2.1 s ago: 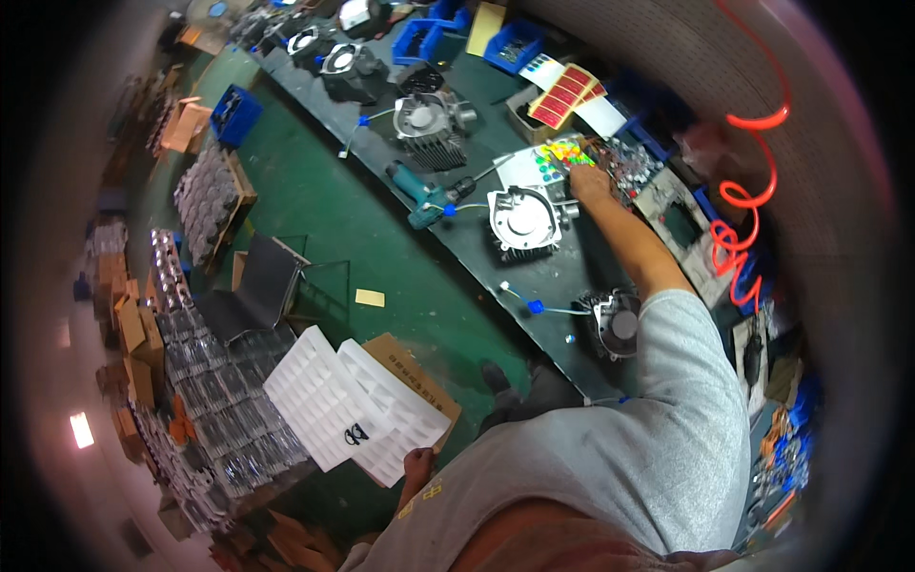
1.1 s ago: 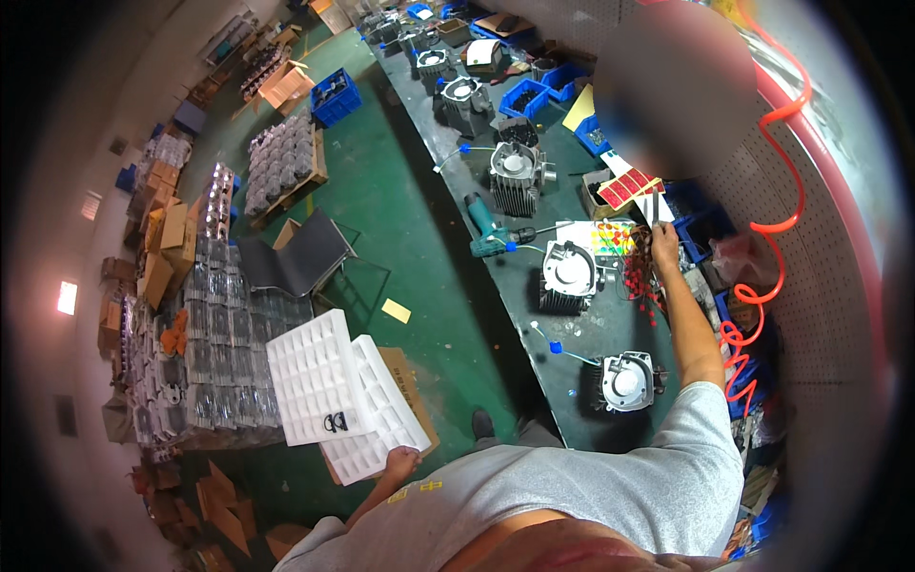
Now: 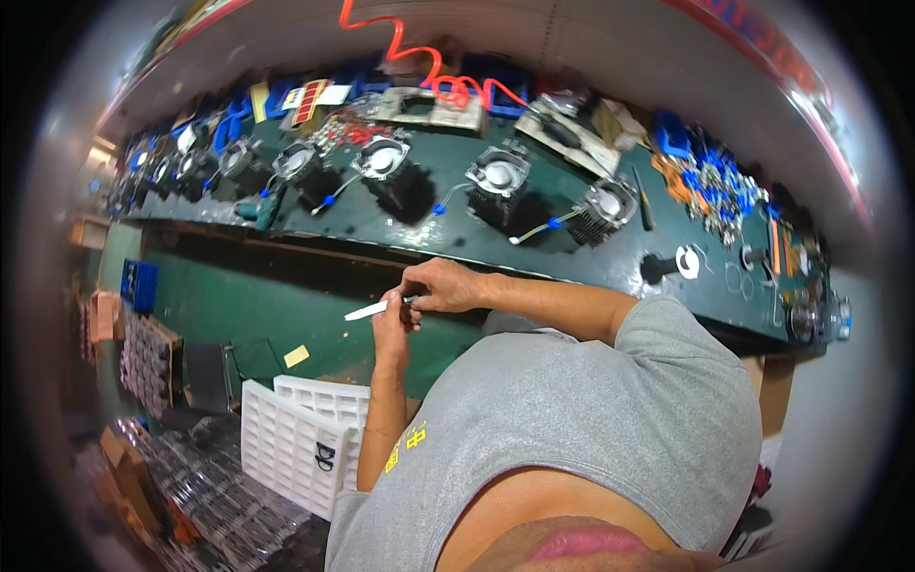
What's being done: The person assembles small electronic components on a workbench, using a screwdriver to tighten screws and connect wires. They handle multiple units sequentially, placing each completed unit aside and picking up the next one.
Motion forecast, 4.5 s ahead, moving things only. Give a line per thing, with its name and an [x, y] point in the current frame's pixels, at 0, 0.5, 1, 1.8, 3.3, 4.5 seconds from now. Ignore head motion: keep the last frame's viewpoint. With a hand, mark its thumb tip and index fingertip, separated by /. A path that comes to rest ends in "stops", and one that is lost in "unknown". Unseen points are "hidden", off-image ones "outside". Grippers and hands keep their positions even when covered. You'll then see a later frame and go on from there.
flat metal file: [383, 306] [467, 277] [567, 206] [586, 202] [457, 182] [462, 178]
left hand: [393, 291]/[408, 286] [469, 263]/[478, 260] [578, 196]/[575, 201] [591, 196]/[583, 202] [463, 177]/[464, 180] [467, 168]/[462, 175]
right hand: [417, 307]/[411, 292] [588, 190]/[591, 177] [597, 185]/[594, 177] [594, 187]/[594, 180] [518, 153]/[519, 134] [484, 163]/[484, 157]

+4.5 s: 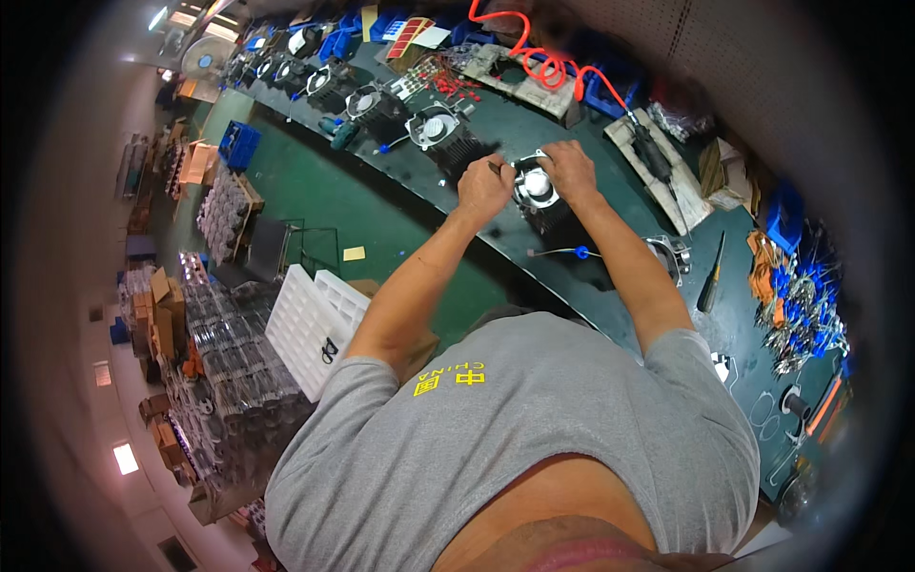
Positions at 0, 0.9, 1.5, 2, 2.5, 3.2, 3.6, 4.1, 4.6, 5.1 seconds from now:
flat metal file: [500, 173] [395, 135] [414, 113] [411, 133] [381, 118] [350, 104] [354, 94] [354, 118] [345, 119] [297, 96]
left hand: [507, 166]/[505, 169] [399, 126]/[408, 130] [414, 109]/[415, 115] [415, 125]/[419, 130] [385, 109]/[398, 111] [349, 99]/[357, 103] [355, 93]/[361, 98] [356, 110]/[360, 107] [348, 109]/[353, 106] [300, 87]/[310, 86]
right hand: [541, 162]/[545, 154] [473, 117]/[483, 99] [452, 115]/[455, 105] [451, 119]/[455, 111] [454, 116]/[458, 107] [386, 92]/[391, 75] [384, 96]/[388, 85] [388, 94]/[389, 87] [387, 94]/[389, 87] [358, 75]/[363, 61]

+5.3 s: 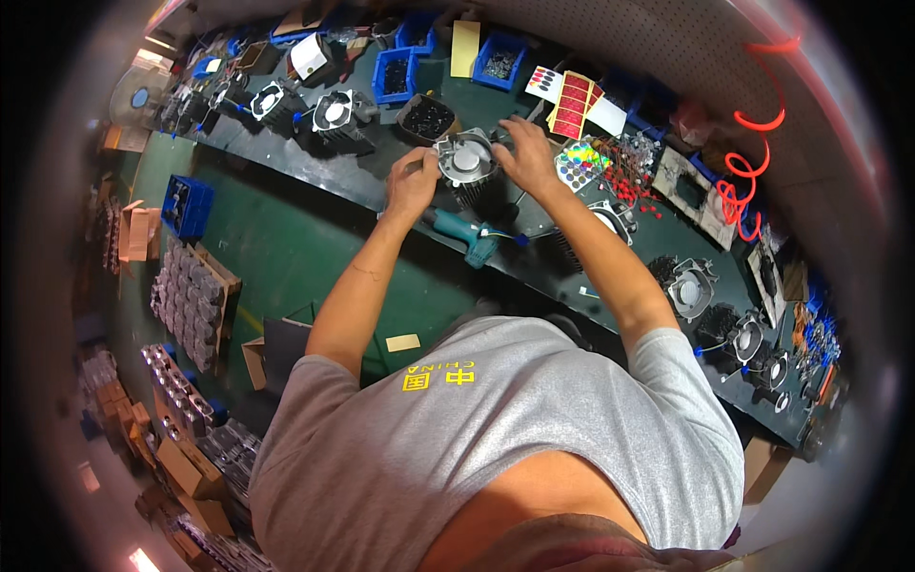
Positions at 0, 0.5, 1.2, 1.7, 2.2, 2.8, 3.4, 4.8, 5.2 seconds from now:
flat metal file: [422, 163] [433, 157] [438, 188] [423, 139] [427, 137] [436, 166] [429, 160] [443, 195] [433, 192]
left hand: [432, 152]/[435, 156] [444, 150]/[442, 153] [448, 174]/[441, 162] [427, 120]/[427, 135] [427, 132]/[426, 144] [444, 157]/[443, 157] [440, 150]/[438, 155] [449, 180]/[446, 165] [442, 179]/[439, 166]
right hand: [498, 147]/[504, 122] [470, 146]/[476, 124] stops

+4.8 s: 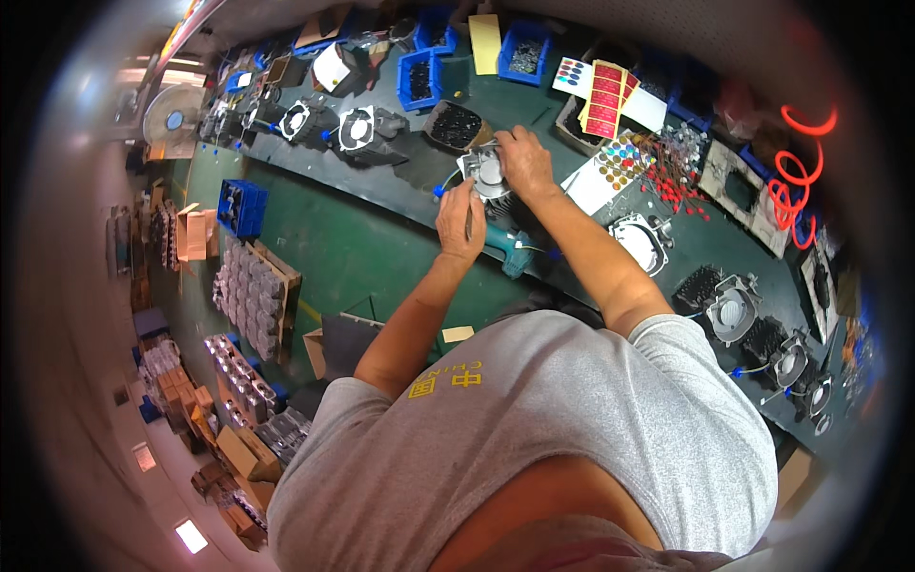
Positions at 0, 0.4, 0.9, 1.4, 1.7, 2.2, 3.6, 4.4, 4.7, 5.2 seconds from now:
flat metal file: [470, 212] [458, 211] [326, 169] [335, 138] [339, 128] [344, 122] [333, 152] [337, 117] [346, 94] [346, 103]
left hand: [475, 195]/[472, 180] [465, 198]/[463, 183] [334, 153]/[336, 146] [340, 134]/[344, 127] [341, 125]/[346, 122] [345, 120]/[348, 118] [340, 143]/[344, 134] [338, 109]/[342, 117] [349, 88]/[351, 103] [350, 97]/[350, 110]
right hand: [501, 149]/[500, 138] [501, 149]/[499, 135] [521, 152]/[519, 134] [414, 123]/[413, 101] [376, 116]/[382, 99] [382, 114]/[383, 105] [387, 114]/[384, 106] [385, 118]/[381, 109] stops

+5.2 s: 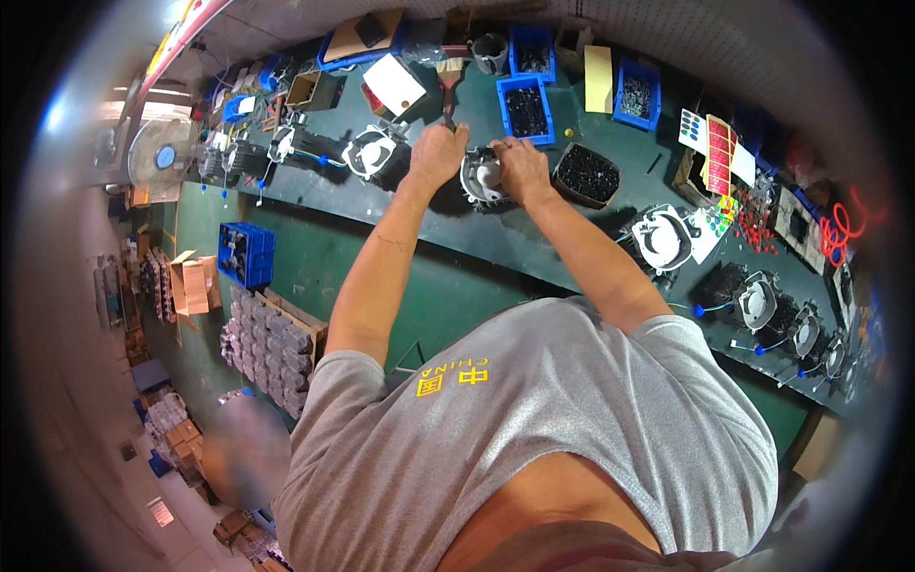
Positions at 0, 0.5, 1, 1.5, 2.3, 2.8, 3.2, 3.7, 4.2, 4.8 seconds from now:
flat metal file: [456, 134] [456, 133] [331, 177] [337, 156] [355, 187] [333, 174] [334, 134] [340, 154] [337, 147] [252, 171]
left hand: [466, 127]/[458, 143] [463, 125]/[456, 139] [332, 165]/[342, 163] [335, 146]/[341, 153] [358, 174]/[356, 170] [339, 163]/[344, 165] [339, 133]/[343, 144] [342, 144]/[346, 152] [337, 140]/[340, 148] [251, 164]/[259, 162]
right hand: [507, 162]/[497, 149] [504, 155]/[492, 144] [508, 150]/[511, 139] [383, 127]/[386, 107] [381, 137]/[384, 125] [380, 137]/[383, 125] [379, 137]/[382, 126] [381, 139]/[382, 127] [381, 138]/[381, 125] [364, 129]/[372, 112]

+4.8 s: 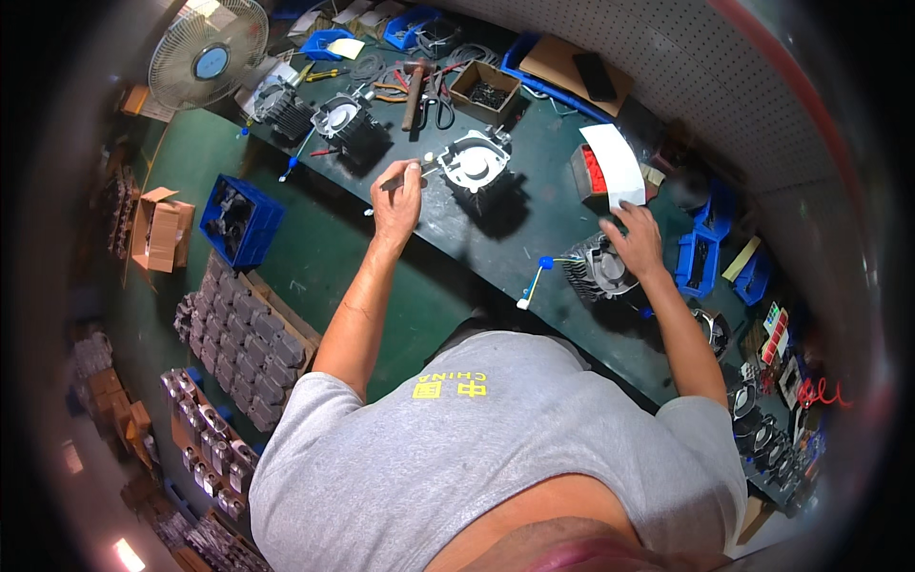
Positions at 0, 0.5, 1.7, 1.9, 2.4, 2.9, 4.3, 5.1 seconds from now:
flat metal file: [409, 174] [420, 157] [446, 194] [447, 194] [425, 138] [437, 123] [429, 122] [443, 134]
left hand: [416, 164]/[422, 164] [430, 150]/[430, 160] [454, 182]/[450, 174] [454, 184]/[451, 172] [436, 133]/[432, 145] [446, 115]/[441, 129] [438, 116]/[436, 133] [449, 126]/[444, 134]
right hand: [603, 224]/[611, 205] [480, 145]/[486, 125] stops

